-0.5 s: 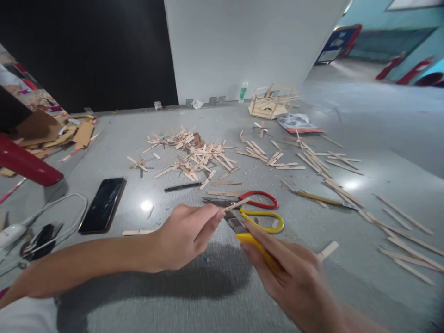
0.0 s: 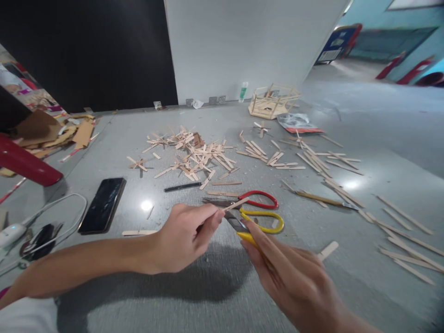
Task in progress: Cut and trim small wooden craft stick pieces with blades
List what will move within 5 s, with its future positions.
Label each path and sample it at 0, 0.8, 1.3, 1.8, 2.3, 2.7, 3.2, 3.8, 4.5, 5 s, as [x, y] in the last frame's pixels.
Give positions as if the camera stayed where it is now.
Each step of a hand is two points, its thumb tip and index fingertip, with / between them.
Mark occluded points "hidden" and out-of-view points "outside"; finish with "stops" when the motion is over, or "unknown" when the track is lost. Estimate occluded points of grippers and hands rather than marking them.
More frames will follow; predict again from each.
yellow utility knife: [248, 238] [257, 247] [270, 270] [247, 233] [278, 237] [276, 246] [287, 244] [260, 244] [254, 240] [260, 249]
notched wooden craft stick: [231, 207] [231, 205] [230, 210] [233, 207] [236, 210] [243, 236] [244, 235] [234, 205] [231, 212] [226, 214]
left hand: [222, 216]/[208, 236] [220, 213]/[211, 231] [221, 219]/[217, 230] [220, 214]/[214, 231] [227, 209]/[221, 232] [240, 237]/[230, 248] [231, 232]/[229, 250] [217, 209]/[216, 223] [218, 214]/[215, 229] [213, 219]/[211, 230]
right hand: [253, 245]/[248, 217] [244, 242]/[233, 250] [246, 239]/[233, 236] [254, 241]/[241, 219] [258, 237]/[260, 220] [251, 231]/[256, 240] [259, 229]/[265, 238] [254, 241]/[249, 210] [257, 246]/[243, 220] [243, 244]/[231, 231]

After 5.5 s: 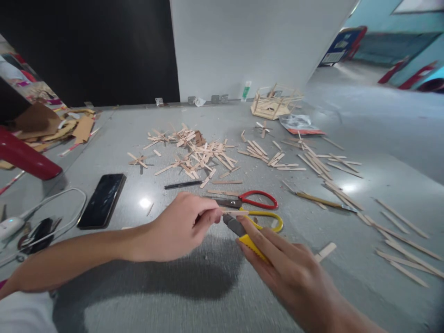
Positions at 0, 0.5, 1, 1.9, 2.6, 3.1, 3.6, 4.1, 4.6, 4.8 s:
yellow utility knife: [251, 244] [250, 250] [262, 276] [259, 285] [261, 242] [273, 246] [280, 249] [280, 250] [271, 247] [272, 253]
notched wooden craft stick: [230, 213] [230, 210] [232, 207] [236, 213] [236, 206] [242, 232] [245, 234] [245, 233] [239, 236] [237, 240]
left hand: [215, 212]/[211, 230] [222, 215]/[213, 233] [223, 210]/[210, 234] [226, 218]/[224, 234] [226, 211]/[222, 228] [240, 237]/[222, 249] [235, 230]/[226, 254] [232, 232]/[236, 237] [221, 234]/[224, 241] [218, 229]/[221, 234]
right hand: [246, 244]/[234, 217] [243, 249]/[238, 218] [240, 245]/[230, 240] [249, 258]/[236, 248] [247, 243]/[243, 237] [255, 236]/[256, 238] [259, 235]/[255, 235] [260, 233]/[261, 239] [250, 238]/[254, 246] [250, 241]/[253, 248]

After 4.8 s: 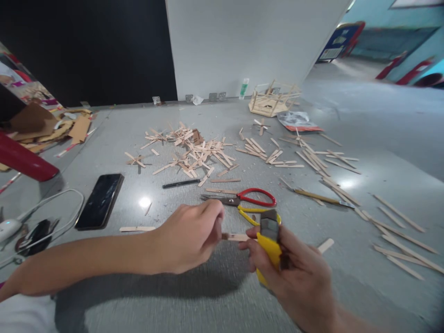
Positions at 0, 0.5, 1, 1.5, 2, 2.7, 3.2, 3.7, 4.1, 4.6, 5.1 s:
yellow utility knife: [269, 250] [274, 249] [257, 268] [243, 248] [261, 237] [265, 280] [273, 276] [263, 282] [258, 281] [264, 274] [271, 281]
notched wooden craft stick: [234, 238] [238, 219] [236, 208] [232, 210] [233, 206] [236, 211] stops
left hand: [216, 228]/[218, 232] [230, 218]/[225, 242] [223, 213]/[215, 231] [220, 216]/[215, 233] [223, 212]/[225, 226] [221, 222]/[216, 240] [225, 227]/[233, 234] [231, 238]/[229, 245] [237, 232]/[228, 257] [234, 229]/[237, 251] [232, 229]/[228, 253]
right hand: [248, 239]/[251, 245] [263, 234]/[263, 214] [245, 248]/[229, 247] [246, 245]/[229, 225] [257, 230]/[246, 218] [244, 241]/[240, 250] [248, 230]/[243, 240] [247, 243]/[239, 249] [244, 248]/[236, 252] [249, 243]/[240, 244] [248, 237]/[242, 248]

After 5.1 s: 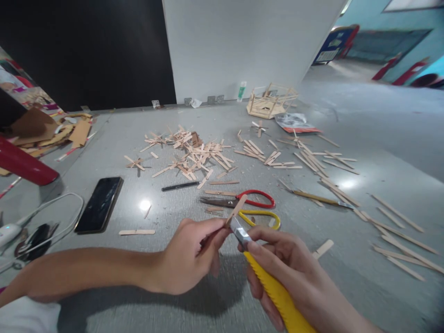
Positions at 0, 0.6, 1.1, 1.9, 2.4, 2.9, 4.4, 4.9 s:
yellow utility knife: [269, 283] [257, 260] [280, 256] [271, 266] [266, 263] [275, 258] [285, 260] [264, 260]
notched wooden craft stick: [234, 212] [234, 234] [240, 237] [241, 239] [236, 243] [233, 242] [243, 241] [232, 231]
left hand: [230, 231]/[227, 255] [239, 238]/[241, 264] [237, 248]/[230, 265] [232, 243]/[233, 249] [226, 246]/[226, 251] [226, 225]/[220, 237] [234, 236]/[229, 251] [215, 221]/[212, 241]
right hand: [246, 239]/[240, 251] [242, 238]/[239, 241] [251, 223]/[253, 227] [241, 227]/[245, 236] [236, 234]/[242, 241] [248, 231]/[253, 239] [264, 234]/[268, 238] [242, 256]/[232, 220]

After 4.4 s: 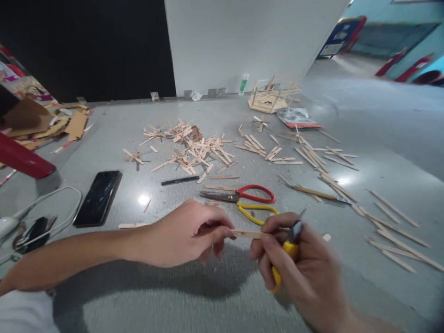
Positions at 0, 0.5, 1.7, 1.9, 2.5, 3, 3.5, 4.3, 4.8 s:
yellow utility knife: [287, 253] [265, 253] [262, 275] [265, 280] [252, 266] [255, 273] [257, 273] [260, 278] [249, 258]
notched wooden craft stick: [244, 234] [233, 225] [233, 231] [233, 232] [232, 228] [232, 235] [232, 232] stops
left hand: [236, 229]/[230, 244] [216, 214]/[212, 234] [220, 223]/[208, 239] [218, 226]/[210, 240] [220, 224]/[212, 239] [222, 223]/[214, 241] [221, 223]/[208, 240] [219, 228]/[212, 243] [222, 225]/[208, 249]
right hand: [266, 228]/[268, 232] [243, 249]/[233, 214] [238, 241]/[220, 238] [239, 240]/[223, 234] [235, 239]/[218, 230] [241, 250]/[219, 234] [240, 246]/[216, 238] [234, 242]/[216, 244] [235, 242]/[219, 245]

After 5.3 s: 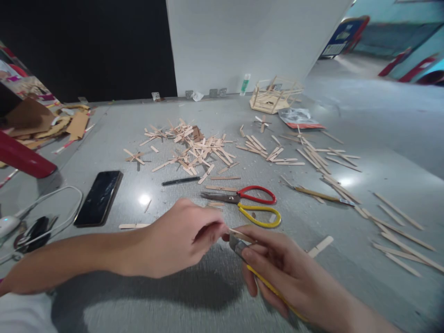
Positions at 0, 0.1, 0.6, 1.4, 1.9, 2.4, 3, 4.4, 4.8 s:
yellow utility knife: [261, 277] [263, 280] [263, 280] [254, 258] [254, 265] [260, 273] [254, 256] [280, 267] [283, 268]
notched wooden craft stick: [234, 231] [234, 231] [234, 233] [233, 231] [234, 229] [234, 230] [233, 225] [246, 236] [247, 233]
left hand: [221, 227]/[210, 247] [222, 228]/[209, 248] [223, 229]/[207, 249] [225, 228]/[210, 251] [224, 225]/[211, 247] [223, 228]/[211, 248] [228, 223]/[217, 247] [221, 232]/[226, 242] [230, 225]/[224, 243]
right hand: [240, 246]/[217, 238] [242, 246]/[217, 238] [240, 244]/[217, 238] [239, 245]/[228, 246] [237, 240]/[219, 231] [237, 242]/[219, 235] [239, 236]/[223, 233] [272, 224]/[248, 232] [274, 220]/[250, 227]

